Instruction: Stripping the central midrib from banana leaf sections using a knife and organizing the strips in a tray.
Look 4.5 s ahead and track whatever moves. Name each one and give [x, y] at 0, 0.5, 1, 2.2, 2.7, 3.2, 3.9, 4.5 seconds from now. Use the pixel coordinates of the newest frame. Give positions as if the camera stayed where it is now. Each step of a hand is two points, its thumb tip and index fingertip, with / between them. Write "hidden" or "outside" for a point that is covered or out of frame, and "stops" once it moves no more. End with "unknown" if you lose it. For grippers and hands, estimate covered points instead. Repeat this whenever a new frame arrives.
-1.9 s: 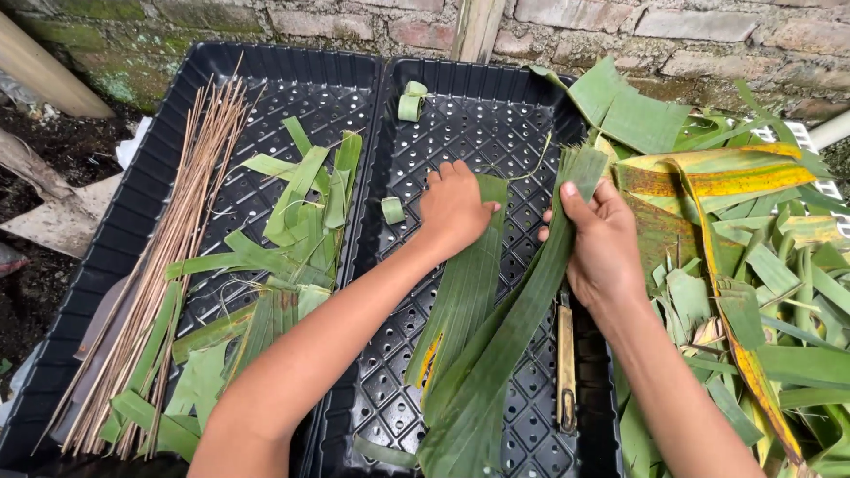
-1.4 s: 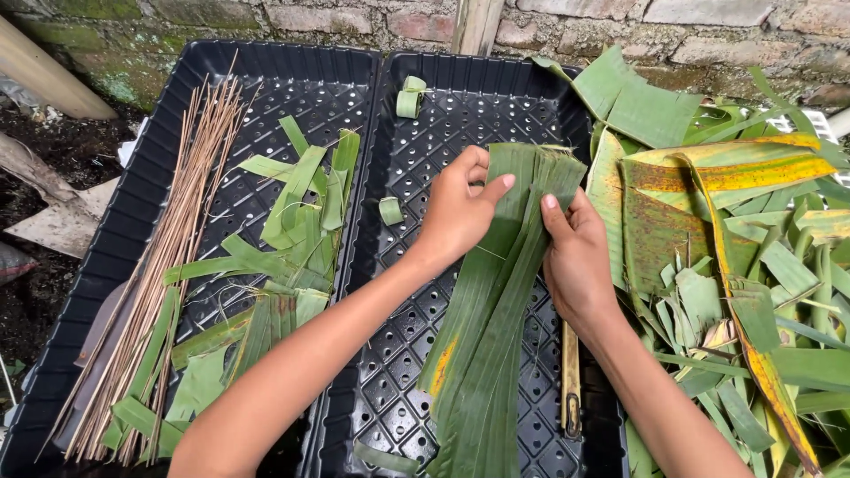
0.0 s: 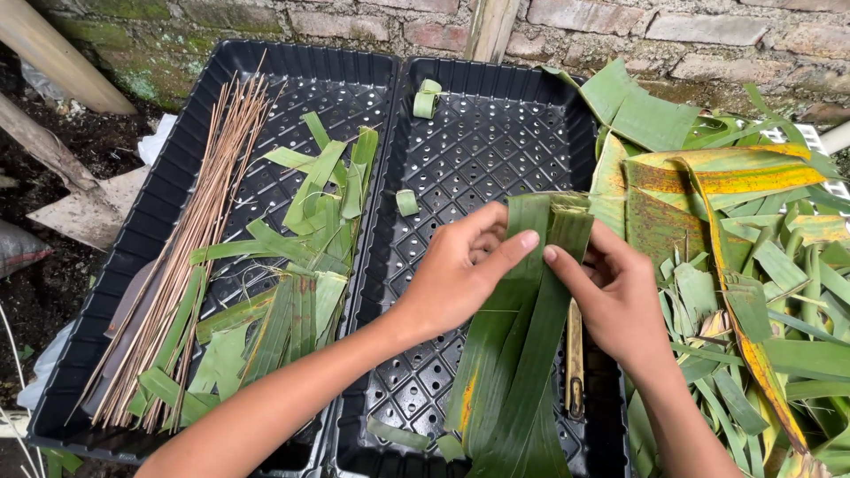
bundle of long green banana leaf strips: [531, 332] [537, 337] [542, 339] [586, 290] [636, 282] [638, 289] [720, 273] [554, 288]
wide banana leaf piece with a yellow patch: [489, 339] [478, 364] [476, 367] [512, 345] [544, 350] [550, 344] [631, 360] hidden
narrow green leaf strip with a trailing fibre: hidden hidden hidden [463, 257] [455, 270] [447, 266] [436, 272] [434, 271]
left hand: [530, 234]/[537, 227] [502, 222]/[500, 231] [498, 221]/[499, 234] [499, 337]/[505, 339] [506, 354]/[511, 359] [507, 336]/[510, 335] [483, 376]/[484, 367] [534, 266]/[556, 289]
right hand: [541, 246]/[541, 232] [514, 271]/[508, 253] [513, 269]/[519, 272] [605, 183]/[597, 170] [648, 158]/[646, 157] [658, 156]/[662, 158] [731, 129]/[726, 138] [608, 157]/[604, 163]

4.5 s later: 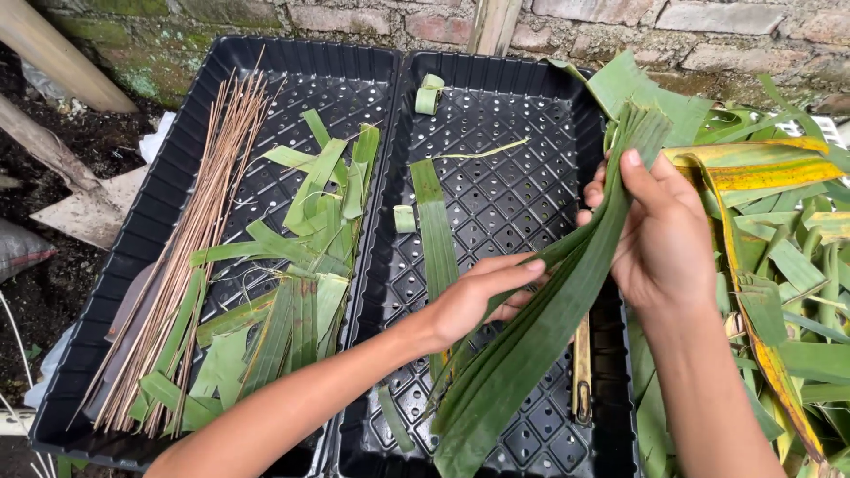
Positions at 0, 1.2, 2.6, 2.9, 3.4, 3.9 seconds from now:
bundle of long green banana leaf strips: [564, 292] [539, 293] [545, 279] [547, 256] [551, 280] [629, 282]
narrow green leaf strip with a trailing fibre: [440, 272] [440, 272] [506, 246] [504, 263] [517, 297] hidden
left hand: [545, 268]/[567, 292] [565, 311]/[540, 360] [540, 134]/[550, 118] [552, 207]/[546, 190] [560, 213]/[548, 221] [603, 225]/[614, 241]
right hand: [625, 155]/[620, 161] [536, 195]/[525, 200] [561, 203]/[546, 203] [583, 194]/[572, 208] [587, 213]/[566, 201] [674, 222]/[652, 227]

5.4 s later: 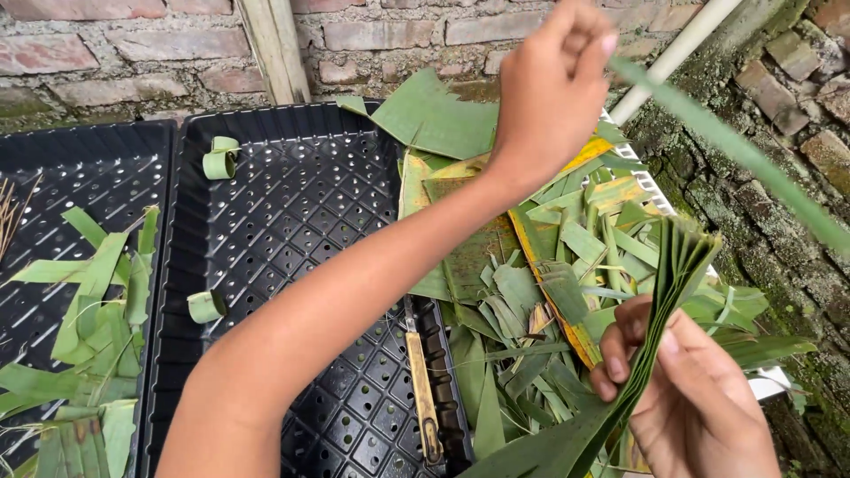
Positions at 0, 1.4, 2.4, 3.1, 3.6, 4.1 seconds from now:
bundle of long green banana leaf strips: [631, 378] [317, 376] [289, 432] [289, 404] [273, 398] [242, 362]
thin pale green leaf strip: [730, 143] [545, 269] stops
left hand: [598, 46]/[610, 51] [329, 428]/outside [319, 367]/[330, 402] [251, 342]/[347, 347] [271, 320]/[309, 327] [216, 280]/[263, 308]
right hand: [661, 343]/[635, 329] [349, 284]/[316, 263] [262, 439]/[245, 397] [301, 432]/[265, 407] [292, 462]/[271, 392] [279, 400]/[289, 364]

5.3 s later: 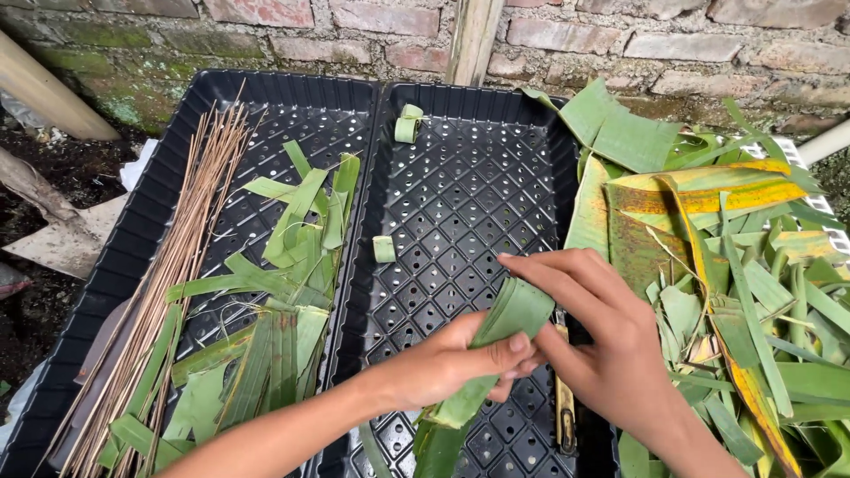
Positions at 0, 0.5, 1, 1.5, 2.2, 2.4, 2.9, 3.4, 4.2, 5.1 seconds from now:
bundle of long green banana leaf strips: [481, 365] [474, 381] [478, 378] [479, 386] [429, 372] [420, 369] [410, 372] [444, 382] [429, 375] [500, 267]
knife with a yellowish handle: [563, 378] [563, 378] [563, 378] [563, 378] [541, 342] [541, 353] [555, 324] [529, 323] hidden [654, 234]
left hand: [530, 346]/[528, 356] [516, 348]/[536, 361] [545, 371]/[521, 376] [527, 340]/[526, 366] [464, 315]/[474, 347] [452, 312]/[462, 347] [444, 314]/[464, 353] [483, 337]/[490, 378] [451, 380]/[435, 416] [500, 326]/[465, 316]
right hand: [545, 305]/[511, 261] [534, 345]/[513, 269] [550, 327]/[519, 281] [532, 319]/[513, 280] [528, 361]/[563, 367] [535, 364]/[557, 374] [583, 352]/[568, 313] [566, 343]/[555, 308] [703, 260]/[697, 247] [580, 282]/[596, 283]

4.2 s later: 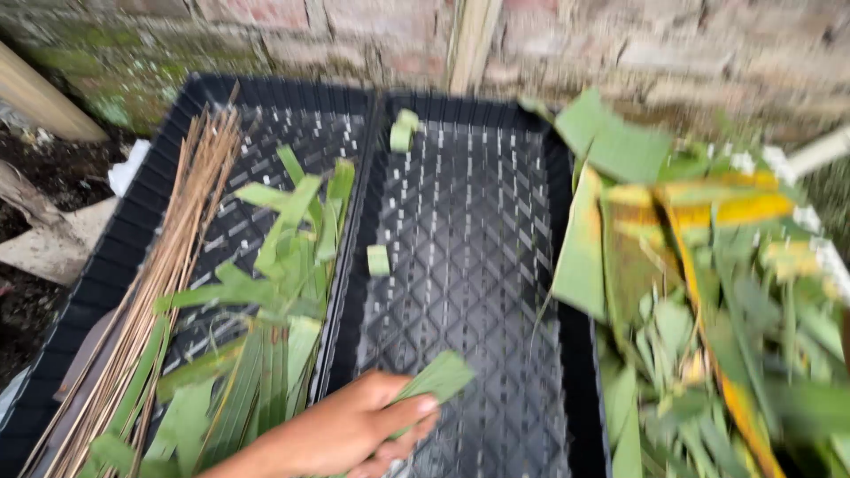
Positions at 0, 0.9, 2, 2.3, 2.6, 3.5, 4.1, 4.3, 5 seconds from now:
bundle of long green banana leaf strips: [425, 392] [499, 285] [525, 356] [512, 359] [508, 365] [487, 357] [491, 348] [486, 361] [469, 370]
knife with a yellowish handle: hidden [653, 256] [637, 277] [617, 293] [603, 291] [566, 316] [585, 300] [594, 294] [520, 403]
left hand: [447, 397]/[430, 435] [500, 348]/[464, 336] [565, 356]/[555, 388] [553, 372]/[555, 396] [546, 367]/[554, 384] [514, 331]/[534, 287] [515, 341]/[532, 286] [517, 344]/[524, 287] [487, 302]/[511, 321]
right hand: [699, 280]/[694, 267] [578, 299]/[594, 301] [580, 323]/[577, 304] [558, 335]/[569, 337] [561, 319]/[561, 342] [528, 336]/[531, 344] [554, 324]/[552, 338] [546, 311]/[549, 308] [545, 338]/[528, 316]

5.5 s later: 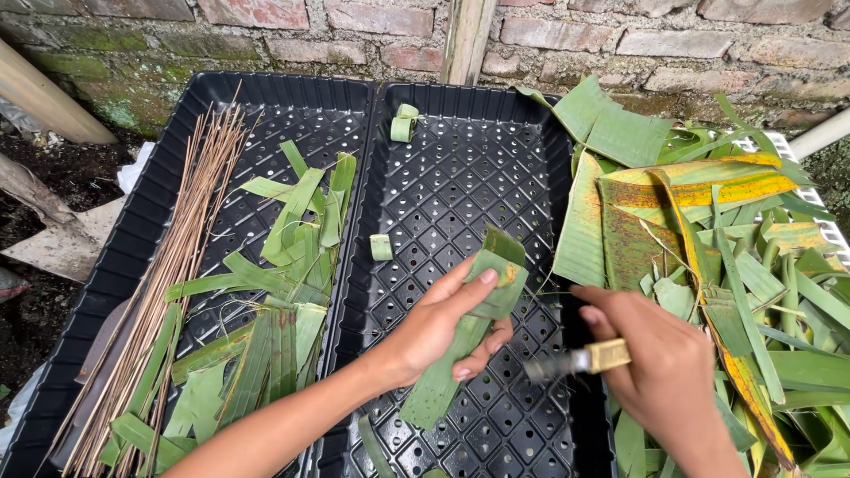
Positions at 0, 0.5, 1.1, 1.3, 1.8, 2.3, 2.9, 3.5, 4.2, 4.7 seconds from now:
bundle of long green banana leaf strips: [465, 332] [468, 331] [464, 331] [468, 335] [480, 318] [485, 322] [507, 348] [500, 345] [460, 342] [557, 356]
knife with a yellowish handle: [595, 357] [616, 334] [572, 325] [566, 322] [555, 288] [595, 242] [611, 288] [594, 274] [530, 328] [643, 321]
left hand: [496, 280]/[518, 274] [497, 284]/[510, 296] [491, 287]/[499, 293] [494, 291]/[499, 302] [501, 283]/[515, 304] [507, 289]/[519, 287] [532, 327]/[563, 310] [524, 322]/[543, 321] [473, 339]/[473, 338] [590, 405]/[572, 340]
right hand: [586, 315]/[578, 298] [651, 312]/[663, 344] [574, 335]/[606, 311] [570, 330]/[599, 311] [551, 299]/[598, 320] [575, 284]/[623, 300] [573, 317]/[567, 296] [572, 298]/[564, 299] [492, 353]/[505, 330] [597, 361]/[608, 357]

